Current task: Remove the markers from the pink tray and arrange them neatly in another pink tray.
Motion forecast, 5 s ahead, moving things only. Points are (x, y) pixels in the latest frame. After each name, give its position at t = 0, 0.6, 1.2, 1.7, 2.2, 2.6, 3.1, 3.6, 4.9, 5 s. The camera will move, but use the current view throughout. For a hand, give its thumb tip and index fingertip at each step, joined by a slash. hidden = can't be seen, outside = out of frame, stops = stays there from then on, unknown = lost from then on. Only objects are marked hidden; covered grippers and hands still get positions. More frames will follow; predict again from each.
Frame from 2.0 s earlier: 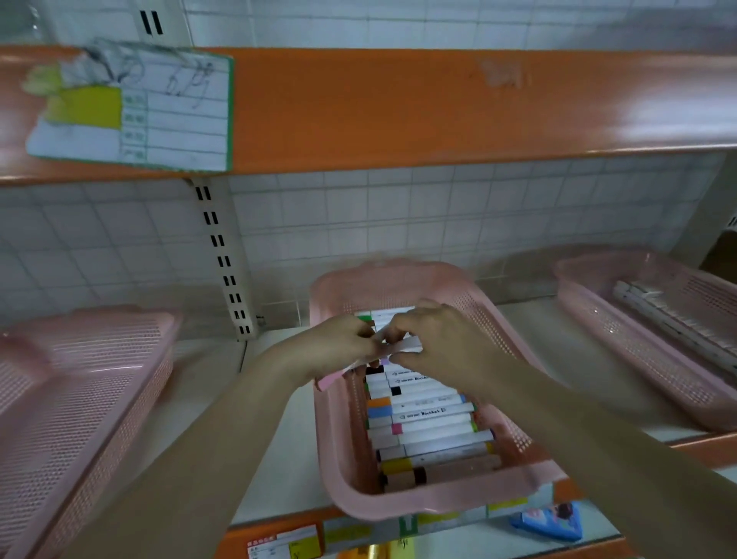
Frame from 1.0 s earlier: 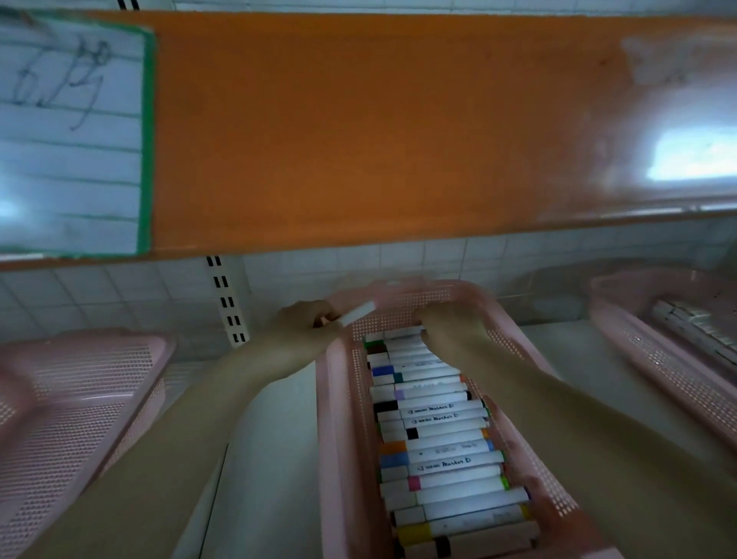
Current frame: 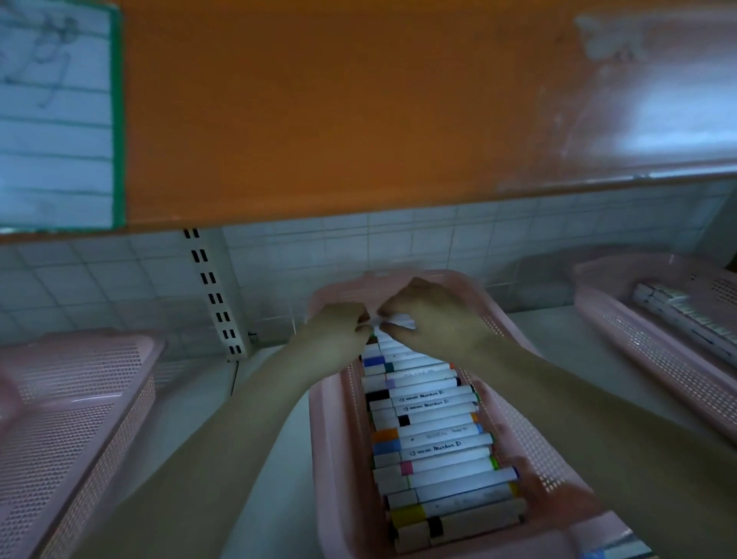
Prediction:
white marker with pink cap: (382, 322) (387, 329) (382, 332) (379, 349) (374, 384) hidden hidden hidden hidden hidden
left hand: (362, 323)/(356, 338) (312, 324)/(323, 315) (317, 331)/(325, 319) (303, 344)/(301, 354) (36, 495)/(56, 502) outside unknown
right hand: (384, 320)/(378, 308) (402, 319)/(389, 311) (407, 317)/(397, 321) (365, 348)/(359, 347) (112, 489)/(111, 477) outside unknown

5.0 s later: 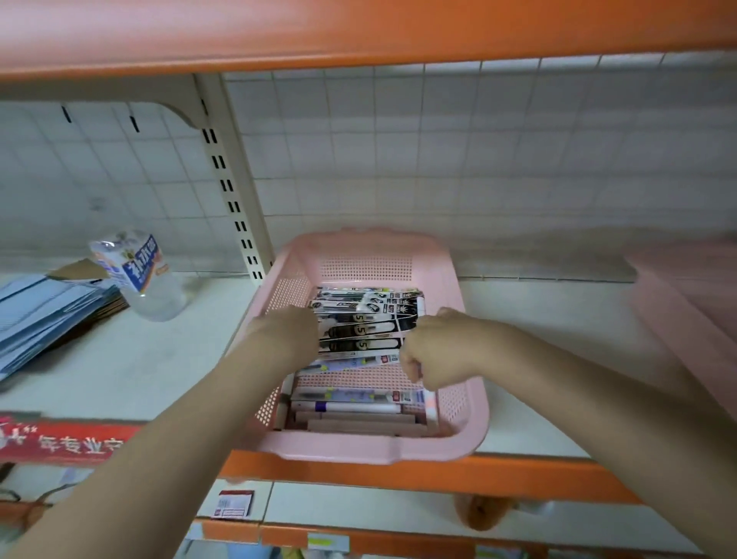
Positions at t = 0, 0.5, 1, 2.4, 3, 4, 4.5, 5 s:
white marker with peach band: (430, 401) (419, 395) (384, 366) (425, 317) outside outside outside outside
white marker with dark tip: hidden hidden hidden (431, 303) outside outside outside outside
white marker with green tip: hidden hidden (325, 320) (362, 269) (714, 298) outside outside outside
white marker with green cap: (284, 398) (259, 375) (235, 354) (369, 280) outside outside outside outside
left hand: (295, 341)/(297, 337) (298, 353)/(316, 327) (302, 335)/(296, 327) (365, 284)/(348, 303) (724, 321)/(696, 337) outside outside outside
right hand: (429, 367)/(412, 380) (431, 364)/(419, 362) (411, 350)/(408, 361) (460, 319)/(448, 315) outside outside outside outside

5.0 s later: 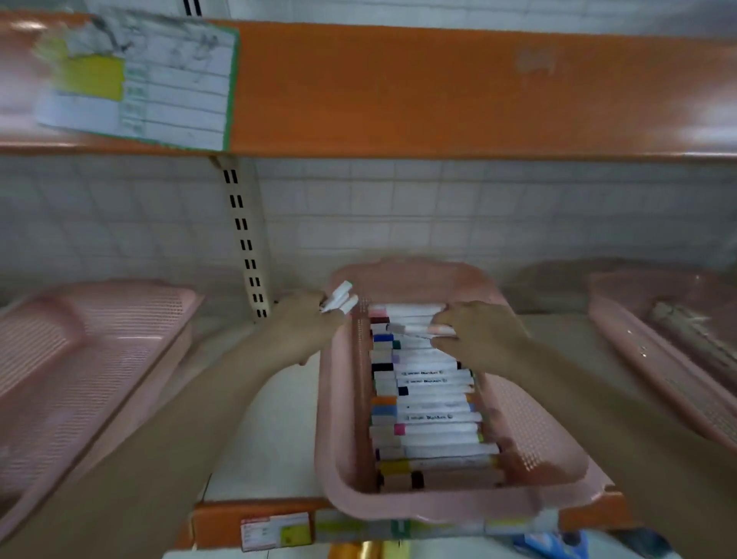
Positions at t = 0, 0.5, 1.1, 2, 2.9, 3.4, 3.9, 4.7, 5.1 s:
white marker with peach band: (432, 330) (405, 317) (407, 306) (392, 317) (392, 317) (392, 317) hidden hidden hidden
white marker with dark tip: (405, 330) hidden hidden (414, 317) (412, 333) (407, 325) hidden hidden hidden
white marker with green tip: (336, 296) (320, 296) (317, 293) (327, 297) (344, 278) (345, 290) (384, 285) (367, 294) (379, 312)
white marker with green cap: (348, 305) (336, 302) (334, 298) (347, 305) (349, 291) (353, 297) (381, 324) (400, 331) (399, 330)
left hand: (344, 305)/(334, 318) (329, 301)/(314, 317) (323, 299)/(311, 316) (338, 306)/(315, 323) (346, 285)/(331, 301) (346, 295)/(333, 314) (382, 298)/(375, 310) (357, 295)/(352, 309) (364, 314)/(363, 322)
right hand: (430, 333)/(430, 331) (419, 312)/(410, 305) (415, 303)/(422, 298) (405, 317)/(401, 308) (417, 325)/(413, 316) (414, 319)/(411, 310) (397, 326)/(399, 323) (415, 327)/(412, 327) (406, 323)/(405, 305)

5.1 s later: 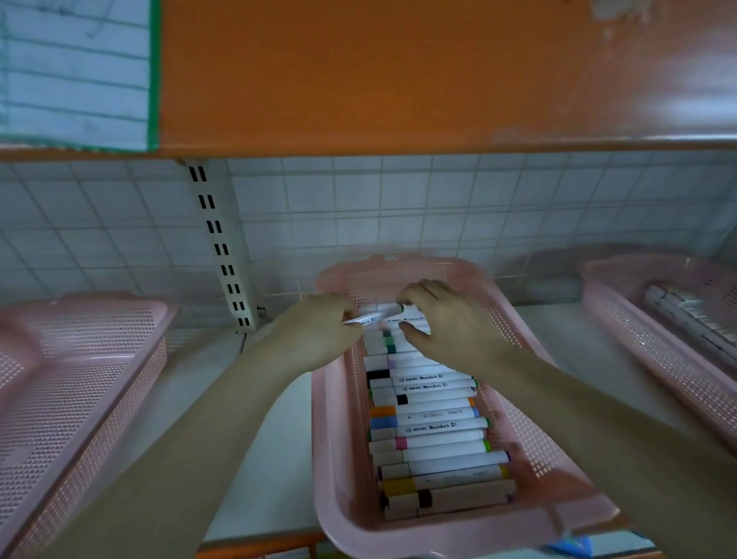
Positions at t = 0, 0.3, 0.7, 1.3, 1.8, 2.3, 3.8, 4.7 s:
white marker with green tip: (373, 316) (387, 323) (412, 341) (406, 342) hidden hidden hidden hidden
left hand: (358, 320)/(356, 327) (383, 322)/(374, 336) (344, 307)/(336, 303) (340, 319)/(339, 309) (264, 342)/(265, 351) outside outside outside
right hand: (402, 326)/(401, 306) (391, 331)/(388, 321) (427, 334)/(418, 326) (426, 336)/(423, 332) (319, 346)/(316, 344) outside outside outside

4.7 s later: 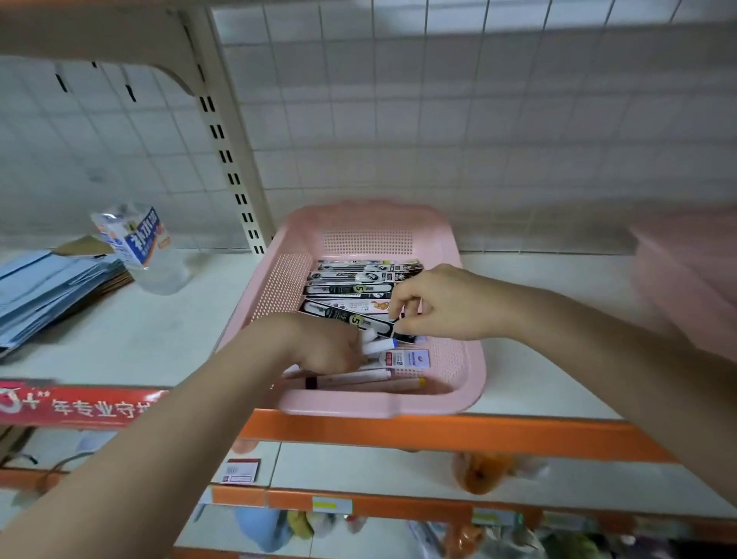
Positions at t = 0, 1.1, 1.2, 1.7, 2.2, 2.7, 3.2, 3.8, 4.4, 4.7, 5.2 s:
white marker with blue ends: (378, 346) (302, 273) (307, 271) (399, 183) outside outside outside outside outside outside outside
plain white marker: (366, 337) (290, 270) (292, 267) (376, 190) outside outside outside outside outside outside outside
white marker with purple band: hidden (323, 367) (324, 350) (455, 223) outside outside outside outside outside outside outside
white marker with coral tip: hidden hidden (321, 358) (453, 213) outside outside outside outside outside outside outside
white marker with yellow tip: (368, 384) (341, 375) (352, 350) (486, 231) outside outside outside outside outside outside outside
left hand: (358, 357)/(344, 369) (299, 290)/(282, 293) (313, 279)/(285, 290) (399, 190)/(385, 217) outside/(714, 271) outside outside outside outside outside outside
right hand: (395, 322)/(389, 321) (351, 366)/(340, 359) (340, 359)/(335, 345) (444, 244)/(486, 247) outside outside outside outside outside outside outside

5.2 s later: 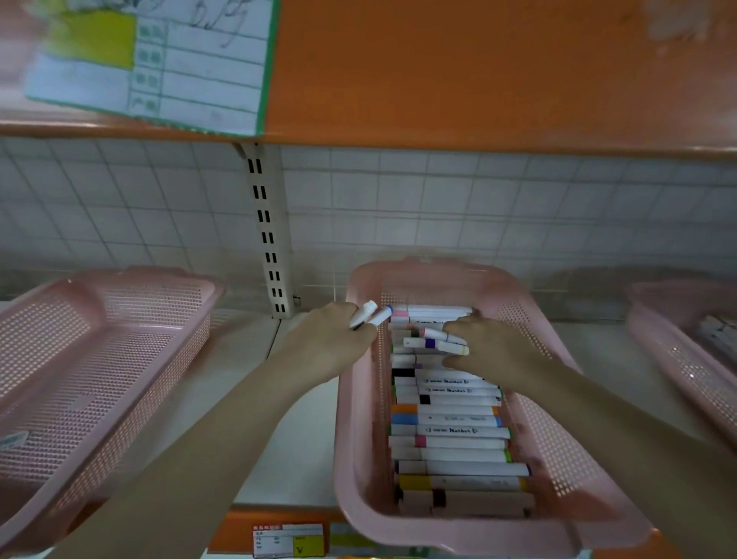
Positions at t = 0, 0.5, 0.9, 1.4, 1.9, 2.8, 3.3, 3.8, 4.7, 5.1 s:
white marker with purple band: (435, 345) (418, 355) (420, 356) (422, 360) (422, 365) (422, 365) (422, 365) (422, 365) (422, 365) hidden
white marker with coral tip: (443, 337) (439, 345) (442, 349) (445, 353) (449, 347) (442, 349) (439, 347) hidden hidden hidden
white marker with yellow tip: (455, 348) (448, 351) hidden hidden hidden (444, 359) (442, 357) (428, 369) (436, 364) (434, 372)
left hand: (375, 316)/(348, 335) (381, 315)/(358, 334) (379, 319)/(364, 334) (380, 317)/(376, 334) (381, 316)/(366, 339) (384, 313)/(374, 335) (383, 314)/(375, 325) (382, 316)/(375, 339) (378, 318)/(370, 342) (379, 318)/(359, 337)
right hand: (440, 357)/(445, 339) (431, 357)/(444, 359) (425, 354)/(426, 330) (428, 355)/(444, 336) (431, 347)/(452, 331) (444, 363)/(456, 352) (429, 356)/(439, 344) (411, 365)/(413, 344) (434, 367)/(433, 350) (438, 381)/(432, 362)

